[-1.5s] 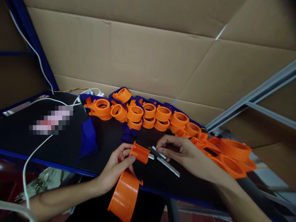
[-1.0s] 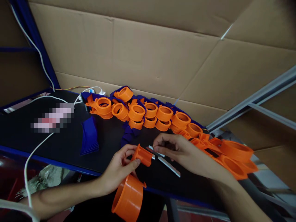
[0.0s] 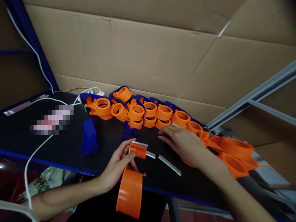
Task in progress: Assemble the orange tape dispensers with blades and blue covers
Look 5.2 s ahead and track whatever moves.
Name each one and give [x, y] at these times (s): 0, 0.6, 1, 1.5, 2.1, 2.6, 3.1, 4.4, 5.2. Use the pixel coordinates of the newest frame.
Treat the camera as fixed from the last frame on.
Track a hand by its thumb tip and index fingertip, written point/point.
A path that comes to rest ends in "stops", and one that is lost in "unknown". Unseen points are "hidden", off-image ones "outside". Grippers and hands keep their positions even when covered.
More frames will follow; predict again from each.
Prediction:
orange tape dispenser body: [131, 182] [131, 182] [136, 181] [136, 184] [130, 185] [124, 182] [125, 179] [125, 180] [127, 175]
serrated metal blade: [140, 144] [138, 143] [136, 141] [136, 143] [132, 143] [129, 140] [126, 138] [126, 138] [123, 137]
small black plastic insert: hidden hidden [149, 146] [137, 148] [131, 148] [129, 145] [127, 143] [127, 143] [124, 141]
small blue side cap: hidden hidden hidden hidden hidden hidden hidden [140, 139] [137, 146]
left hand: [135, 150]/[136, 140] [134, 149]/[135, 141] [134, 148]/[134, 142] [137, 153]/[137, 145] [135, 151]/[133, 144] [129, 146]/[132, 143] [125, 144]/[129, 142] [127, 145]/[130, 141] [127, 141]/[128, 139]
right hand: [160, 137]/[159, 135] [176, 137]/[167, 132] [156, 152]/[149, 144] [146, 152]/[140, 149] [145, 161]/[137, 152] [142, 139]/[135, 129] [140, 138]/[133, 130] [139, 144]/[135, 133] [139, 153]/[134, 135]

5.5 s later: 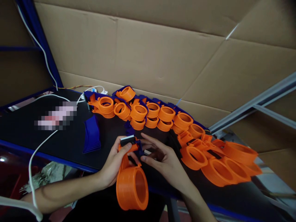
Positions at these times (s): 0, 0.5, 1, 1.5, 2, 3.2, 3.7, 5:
orange tape dispenser body: [130, 176] [129, 182] [127, 184] [128, 186] [133, 191] [163, 181] [140, 187] [138, 192]
serrated metal blade: [127, 138] [132, 141] [133, 142] [135, 145] [137, 150] [149, 136] [131, 150] [134, 158]
small black plastic insert: [128, 141] [132, 145] [133, 147] [135, 150] [136, 155] hidden hidden hidden
small blue side cap: [140, 148] [143, 150] [143, 153] [145, 156] [145, 163] [137, 149] [125, 162] [126, 168]
blue plastic cover: [92, 130] [92, 130] [92, 130] [92, 130] [92, 130] [92, 130] [92, 130] [117, 113]
left hand: [133, 143]/[132, 140] [136, 147]/[134, 144] [136, 149]/[136, 146] [139, 153]/[137, 147] [141, 159]/[138, 151] [127, 158]/[149, 150] [127, 171]/[142, 157] [129, 180]/[145, 162]
right hand: [143, 156]/[141, 134] [148, 157]/[143, 137] [149, 159]/[144, 143] [147, 163]/[144, 151] [150, 167]/[146, 158] [165, 181]/[155, 179] [155, 140]/[150, 152] [119, 111]/[117, 114]

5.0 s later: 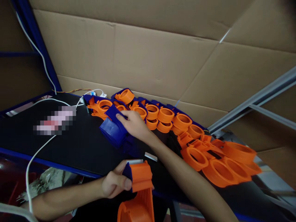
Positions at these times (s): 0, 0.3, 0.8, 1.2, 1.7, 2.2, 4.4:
orange tape dispenser body: [140, 197] [147, 178] [146, 181] [145, 185] [143, 191] [144, 181] hidden
serrated metal blade: [135, 162] [131, 157] [125, 150] [123, 156] [128, 185] [127, 168] hidden
small blue side cap: [127, 173] [124, 159] [130, 161] [130, 170] [133, 210] [133, 187] hidden
blue plastic cover: [116, 116] [151, 136] [146, 162] [149, 169] [157, 194] [158, 185] hidden
orange tape dispenser body: [235, 152] [235, 152] [235, 152] [235, 152] [235, 152] [235, 152] [217, 137]
left hand: [130, 185]/[145, 166] [129, 159]/[131, 146] [136, 162]/[132, 147] [138, 174]/[133, 156] [149, 221]/[145, 168] [146, 199]/[143, 158] [150, 177]/[154, 157]
right hand: [118, 115]/[117, 117] [147, 138]/[138, 122] [147, 168]/[139, 149] [150, 176]/[142, 154] [154, 181]/[152, 170] [156, 176]/[150, 164] [228, 138]/[227, 132]

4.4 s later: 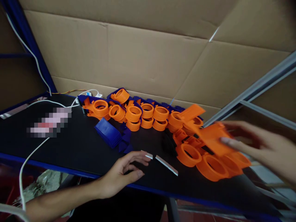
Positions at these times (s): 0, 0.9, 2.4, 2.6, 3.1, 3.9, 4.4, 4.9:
orange tape dispenser body: [209, 133] [120, 180] [125, 189] [124, 188] [121, 183] [121, 181] [131, 181] [130, 182]
serrated metal blade: hidden hidden [141, 151] [138, 148] [135, 144] stops
small black plastic insert: hidden hidden hidden hidden hidden [155, 143] [136, 149] [132, 149]
left hand: [143, 174]/[148, 154] [126, 147]/[136, 151] [135, 159]/[139, 156] [132, 154]/[138, 152] [128, 148]/[134, 146] [128, 147]/[134, 147] [133, 153]/[133, 146] [134, 157]/[133, 146]
right hand: [218, 133]/[218, 128] [169, 163]/[165, 161] [144, 154]/[140, 151] [145, 151]/[141, 144] [166, 144]/[168, 142] [155, 146]/[151, 139] [141, 152]/[138, 147] [144, 155]/[135, 149]

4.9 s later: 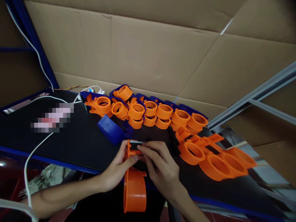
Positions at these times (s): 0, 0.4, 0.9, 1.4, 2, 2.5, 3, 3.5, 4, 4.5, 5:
orange tape dispenser body: [134, 180] [133, 182] [121, 176] [118, 180] [121, 178] [122, 179] [120, 181] [120, 182] [120, 182] [121, 184] [126, 190]
serrated metal blade: [136, 142] [139, 143] [129, 137] [128, 139] [126, 137] [129, 140] [131, 142] [130, 141] [131, 141] [133, 144] [134, 149]
small black plastic insert: [136, 147] [138, 148] [129, 141] [127, 144] [127, 142] [129, 145] [131, 146] [130, 145] [132, 146] [133, 149] [133, 155]
small blue side cap: hidden hidden hidden hidden [146, 143] [143, 147] [144, 151] [145, 148] [152, 151] [142, 154] [142, 161]
left hand: [137, 155]/[137, 144] [140, 157]/[141, 145] [128, 143]/[136, 142] [126, 142]/[138, 152] [126, 141]/[138, 148] [130, 145]/[133, 142] [130, 145]/[137, 147] [128, 143]/[140, 154] [130, 145]/[139, 154] [134, 150]/[136, 150] [139, 159]/[137, 153]
right hand: [147, 153]/[139, 147] [150, 153]/[140, 147] [151, 153]/[145, 147] [138, 153]/[135, 152] [147, 141]/[145, 146] [147, 146]/[140, 135] [145, 149]/[141, 145] [146, 153]/[149, 132] [148, 156]/[148, 138] [142, 160]/[142, 145] [145, 168]/[143, 151]

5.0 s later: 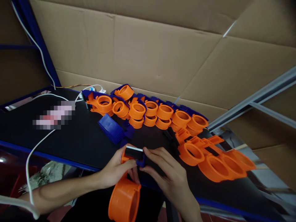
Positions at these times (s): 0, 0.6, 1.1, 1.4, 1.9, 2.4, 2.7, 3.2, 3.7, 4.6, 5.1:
orange tape dispenser body: [126, 187] [127, 190] [137, 195] [137, 189] [139, 181] [130, 177] [131, 187] [134, 182] [135, 174] [137, 171] [135, 166]
serrated metal blade: [134, 148] [135, 156] [147, 160] [140, 152] [141, 147] [133, 138] [134, 148] [126, 145] hidden hidden [112, 144]
small black plastic insert: [133, 154] [134, 161] [147, 166] [143, 159] hidden hidden hidden hidden hidden hidden hidden
small blue side cap: [142, 160] [143, 170] [159, 173] [149, 167] [135, 157] [124, 148] [128, 163] [121, 159] [119, 143] [118, 145] [119, 156]
blue plastic cover: hidden hidden hidden hidden hidden [112, 124] [112, 125] [117, 120] [142, 145] [141, 147] [143, 154]
left hand: [139, 158]/[137, 153] [140, 166]/[138, 159] [135, 159]/[149, 148] [136, 161]/[142, 146] [122, 142]/[146, 146] [122, 142]/[138, 145] [121, 155]/[137, 150] [124, 150]/[131, 144] [121, 135]/[131, 134] [123, 140]/[126, 138] [128, 157]/[120, 135]
right hand: [145, 167]/[144, 150] [150, 174]/[145, 157] [154, 174]/[155, 151] [157, 213]/[153, 188] [148, 184]/[149, 186] [143, 133]/[144, 143] [117, 124]/[122, 126] [123, 115]/[124, 116] [164, 164]/[155, 149] [165, 165]/[159, 152] [159, 171]/[154, 160]

